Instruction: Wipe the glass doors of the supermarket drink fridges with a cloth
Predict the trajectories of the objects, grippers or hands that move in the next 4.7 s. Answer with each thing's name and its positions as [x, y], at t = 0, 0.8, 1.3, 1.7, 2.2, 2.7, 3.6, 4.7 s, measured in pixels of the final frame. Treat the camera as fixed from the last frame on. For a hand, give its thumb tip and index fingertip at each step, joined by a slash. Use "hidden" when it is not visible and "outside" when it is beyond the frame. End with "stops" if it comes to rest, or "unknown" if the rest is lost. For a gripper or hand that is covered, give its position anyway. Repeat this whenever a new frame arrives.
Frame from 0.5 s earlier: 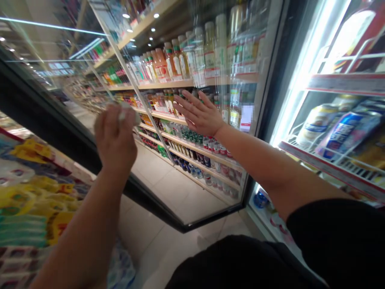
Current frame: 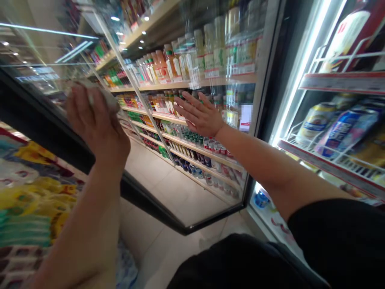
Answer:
crumpled pale cloth: [99, 96] [112, 120] [119, 143] [136, 164] [129, 189] [127, 202] [224, 139] [194, 183]
left hand: [128, 123]/[112, 101] [136, 142]/[125, 123] [145, 158]/[132, 141] [155, 176]/[154, 160] [153, 197]/[151, 185] [160, 203]/[160, 191] [169, 199]/[148, 201] [167, 188]/[145, 181]
right hand: [190, 119]/[173, 106] [192, 123]/[174, 108] [193, 124]/[176, 110] [196, 128]/[185, 113] [205, 131]/[196, 120] [210, 133]/[200, 121] [221, 156]/[217, 150] [200, 186]/[186, 186]

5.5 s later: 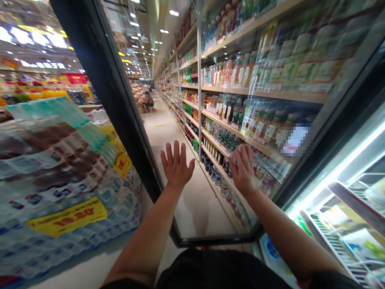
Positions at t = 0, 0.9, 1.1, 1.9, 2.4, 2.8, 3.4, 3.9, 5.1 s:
crumpled pale cloth: [240, 153] [264, 158] [256, 171] [280, 165] [269, 163] [243, 157] [214, 158] [217, 116] [183, 102]
right hand: [233, 165]/[234, 153] [253, 166]/[260, 155] [250, 176]/[255, 166] [275, 164]/[288, 154] [264, 162]/[276, 150] [237, 164]/[240, 151] [218, 166]/[209, 156] [212, 135]/[205, 121] [190, 119]/[176, 105]

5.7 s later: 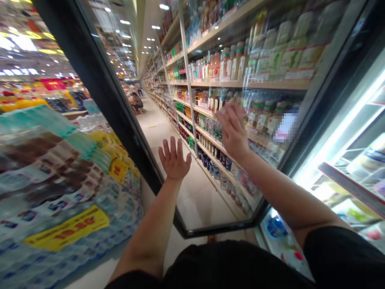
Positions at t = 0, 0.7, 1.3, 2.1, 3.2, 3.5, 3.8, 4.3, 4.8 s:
crumpled pale cloth: [232, 110] [250, 131] [256, 140] [210, 141] [219, 151] [245, 137] [257, 148] [275, 132] [270, 97]
right hand: [224, 130]/[213, 118] [248, 143]/[239, 133] [252, 149]/[245, 140] [210, 156]/[201, 153] [220, 160]/[211, 153] [239, 151]/[235, 141] [252, 154]/[251, 145] [269, 141]/[274, 128] [257, 114]/[266, 94]

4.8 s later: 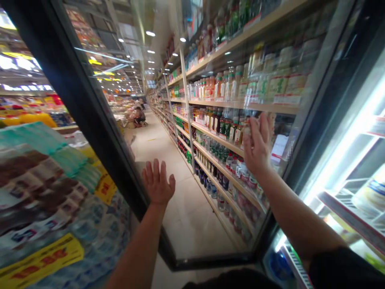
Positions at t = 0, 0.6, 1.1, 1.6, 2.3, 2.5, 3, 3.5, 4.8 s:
crumpled pale cloth: [257, 125] [203, 137] [160, 139] [139, 127] [167, 138] [187, 116] [210, 132] [233, 152] [223, 188]
right hand: [246, 141]/[252, 123] [197, 150]/[187, 136] [157, 156]/[146, 144] [137, 149]/[128, 140] [167, 149]/[159, 142] [184, 139]/[173, 130] [208, 147]/[197, 138] [234, 159]/[225, 149] [230, 189]/[217, 183]

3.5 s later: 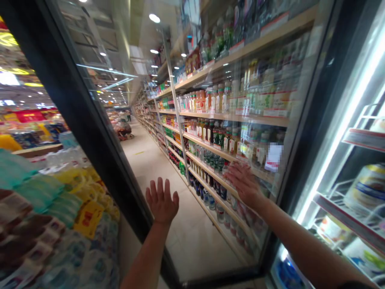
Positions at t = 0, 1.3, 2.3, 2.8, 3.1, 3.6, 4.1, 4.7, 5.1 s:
crumpled pale cloth: [237, 168] [230, 205] [182, 173] [162, 169] [180, 145] [209, 156] [217, 166] [247, 163] [262, 173]
right hand: [237, 174]/[230, 166] [236, 205]/[223, 200] [187, 191]/[172, 185] [162, 182]/[151, 170] [180, 167]/[167, 156] [209, 168]/[201, 155] [222, 171]/[211, 161] [245, 172]/[243, 161] [257, 181]/[261, 170]

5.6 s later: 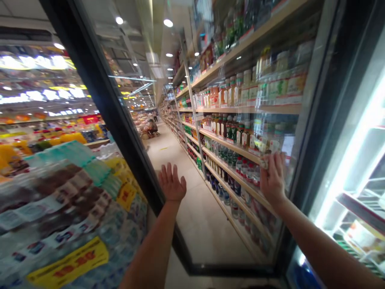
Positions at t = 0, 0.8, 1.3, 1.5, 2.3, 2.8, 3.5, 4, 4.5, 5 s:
crumpled pale cloth: [269, 157] [192, 160] [180, 162] [181, 168] [165, 147] [172, 154] [206, 199] [198, 196] [180, 185] [177, 151]
left hand: [182, 176]/[175, 165] [182, 179]/[175, 168] [195, 181]/[191, 168] [190, 182]/[191, 172] [177, 157]/[175, 147] [180, 166]/[181, 157] [207, 205]/[213, 201] [201, 202]/[207, 199] [181, 189]/[188, 184] [181, 163]/[186, 154]
right hand: [262, 171]/[271, 158] [194, 171]/[184, 159] [197, 171]/[189, 154] [204, 173]/[201, 160] [203, 172]/[208, 158] [209, 170]/[208, 158] stops

